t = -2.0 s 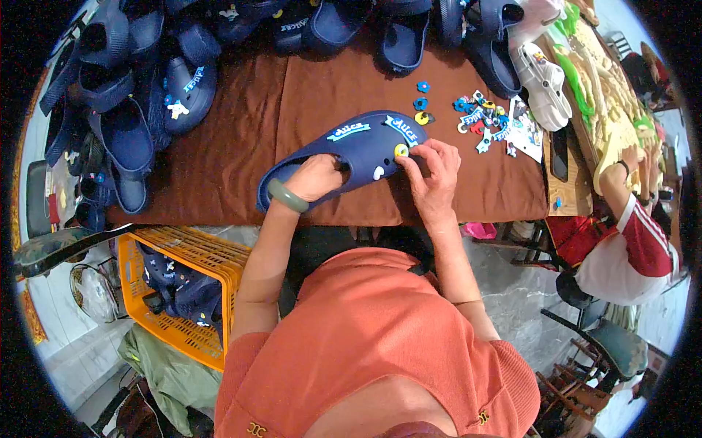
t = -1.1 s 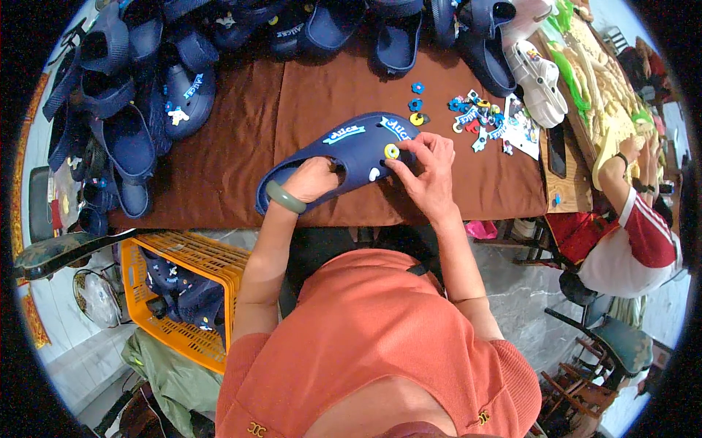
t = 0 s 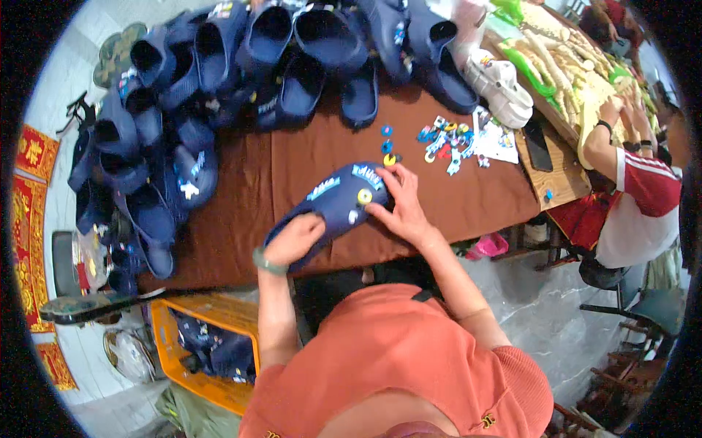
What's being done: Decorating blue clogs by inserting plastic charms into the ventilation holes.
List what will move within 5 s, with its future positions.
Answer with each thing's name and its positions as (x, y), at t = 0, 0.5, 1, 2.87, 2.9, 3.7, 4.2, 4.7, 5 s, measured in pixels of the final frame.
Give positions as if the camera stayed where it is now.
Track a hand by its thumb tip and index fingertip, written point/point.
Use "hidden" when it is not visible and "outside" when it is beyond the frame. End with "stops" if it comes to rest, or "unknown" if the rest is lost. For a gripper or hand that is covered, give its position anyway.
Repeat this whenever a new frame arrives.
navy clog with two Alice banners: (332, 208) (331, 216) (334, 221) (351, 5) stops
pile of colorful plastic charms: (448, 140) (448, 140) (448, 140) (448, 140) (448, 140) (448, 140) (433, 144) (427, 150) (426, 149)
left hand: (323, 226)/(324, 224) (278, 259)/(273, 244) (291, 254)/(286, 252) (354, 152)/(353, 161) (352, 152)/(353, 161) (342, 150)/(345, 151) stops
right hand: (369, 207)/(380, 170) (386, 206)/(398, 178) (403, 211)/(406, 198) (398, 208)/(399, 207) (398, 209)/(399, 207) (380, 148)/(376, 134) (428, 126)/(445, 119) (461, 143)/(473, 138) (450, 162)/(454, 149)

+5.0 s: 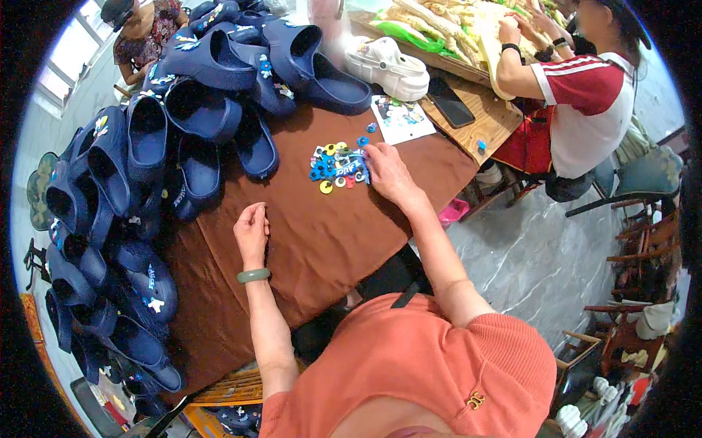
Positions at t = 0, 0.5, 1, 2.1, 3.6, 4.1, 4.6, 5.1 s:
pile of colorful plastic charms: (340, 165) (335, 169) (340, 172) (340, 172) (336, 170) (323, 165) (325, 162) (332, 163)
left hand: (261, 206)/(265, 202) (261, 207)/(265, 204) (261, 206)/(265, 204) (258, 206)/(262, 203) (272, 204)/(275, 203) (272, 199)/(275, 198) (268, 199)/(273, 199) (100, 269)/(80, 291)
right hand: (369, 165)/(368, 150) (346, 149)/(348, 148) (379, 119)/(387, 103) (365, 136)/(365, 131) (344, 199)/(325, 169) (332, 188)/(316, 172) (337, 172)/(327, 164) (345, 156)/(340, 156)

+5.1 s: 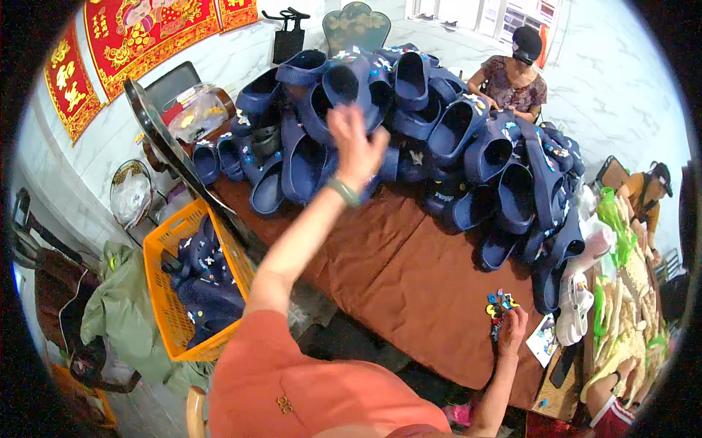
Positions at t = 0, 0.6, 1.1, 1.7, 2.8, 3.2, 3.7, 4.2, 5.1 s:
navy clog with heel tab: (304, 67) (283, 68) (400, 208) (414, 298) (418, 307) stops
left hand: (381, 130)/(357, 106) (270, 90)/(270, 90) (329, 225)/(344, 194) (378, 260)/(380, 268) (368, 301)/(349, 308) (359, 297)/(359, 307) (361, 299)/(356, 307) (361, 291)/(356, 301) (358, 301)/(360, 293)
right hand: (508, 315)/(509, 311) (508, 310)/(507, 301) (505, 312)/(511, 298) (506, 316)/(507, 302) (511, 315)/(510, 303) (510, 315)/(510, 303) (414, 308)/(421, 278) (414, 301)/(424, 294) (418, 300)/(426, 294)

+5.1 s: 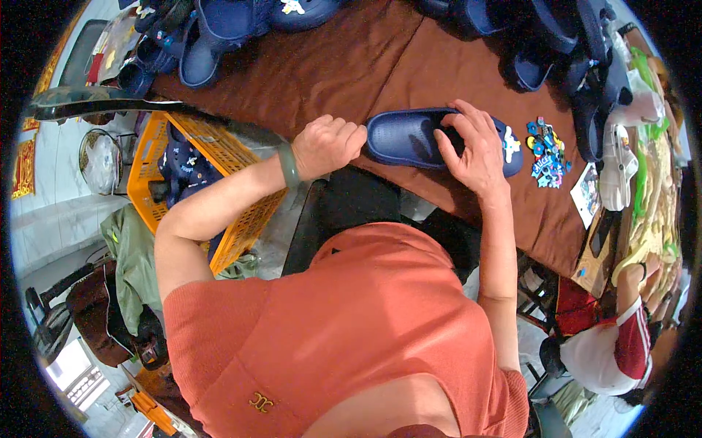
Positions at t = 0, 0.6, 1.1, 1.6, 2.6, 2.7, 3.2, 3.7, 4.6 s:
navy clog with heel tab: (442, 140) (440, 135) (439, 132) (435, 126) (450, 116) (466, 117) (505, 127) (473, 112) (473, 112)
left hand: (357, 144)/(357, 132) (359, 129)/(353, 138) (367, 113)/(354, 135) (364, 108)/(358, 126) (348, 130)/(351, 124) (356, 124)/(357, 128) (405, 156)/(399, 170) (312, 118)/(313, 129) (387, 61)/(424, 89)
right hand: (441, 131)/(451, 122) (439, 131)/(451, 122) (436, 129)/(450, 121) (445, 125)/(455, 121) (443, 112)/(439, 101) (451, 109)/(445, 100) (446, 164)/(454, 152) (450, 195)/(453, 184) (534, 140)/(538, 138)

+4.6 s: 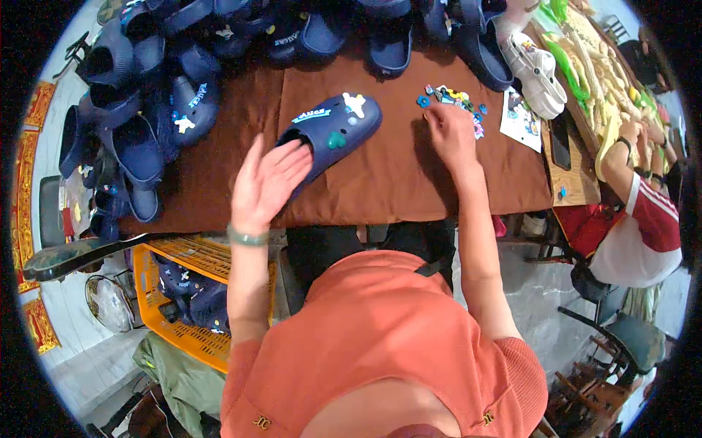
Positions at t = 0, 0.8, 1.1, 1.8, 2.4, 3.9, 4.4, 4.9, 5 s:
navy clog with heel tab: (327, 136) (328, 144) (333, 145) (344, 148) (346, 144) (317, 146) stops
white figure charm: (354, 104) (354, 104) (386, 121) hidden hidden hidden hidden hidden hidden
green heart charm: (337, 139) (337, 139) (337, 139) (337, 139) (337, 139) (337, 139) (337, 139) (347, 149) (345, 150)
left hand: (258, 138)/(301, 139) (336, 136)/(343, 128) (341, 136)/(351, 129) (330, 136)/(338, 128) (337, 141)/(344, 129) (344, 133)/(348, 122) (335, 125)/(342, 133) stops
right hand: (429, 113)/(432, 108) (374, 145)/(364, 101) (386, 154)/(371, 119) (365, 135)/(365, 123) (370, 104)/(374, 108) (368, 134)/(362, 125) (384, 115)/(386, 111) (344, 170)/(356, 138) (342, 166)/(355, 140)

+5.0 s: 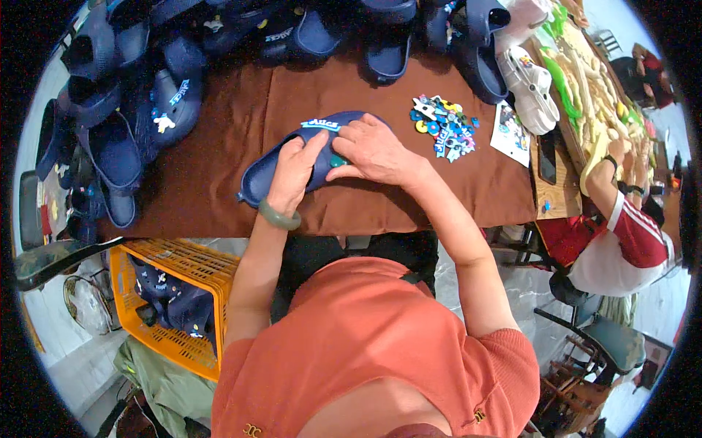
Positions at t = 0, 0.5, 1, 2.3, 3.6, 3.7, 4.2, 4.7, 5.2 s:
navy clog with heel tab: (313, 155) (314, 154) (318, 155) (315, 170) (321, 156) stops
white figure charm: hidden hidden hidden (429, 108) (429, 107) (428, 107) (428, 100) (406, 107) (369, 129)
green heart charm: (337, 161) hidden hidden (405, 127) (405, 127) (405, 127) (405, 127) (405, 127) hidden
Alice banner charm: (320, 125) (320, 125) (320, 125) (325, 138) (403, 108) (403, 108) (403, 108) hidden hidden
left hand: (324, 133)/(333, 136) (321, 133)/(330, 133) (333, 152)/(336, 137) (340, 171)/(341, 147) (328, 142)/(337, 146) stops
right hand: (331, 176)/(346, 149) (330, 152)/(344, 150) (403, 104)/(411, 106) (330, 146)/(327, 131) (428, 113)/(428, 109) (434, 105)/(435, 101) (431, 106)/(433, 98) (414, 109)/(409, 101) (377, 117)/(374, 106)

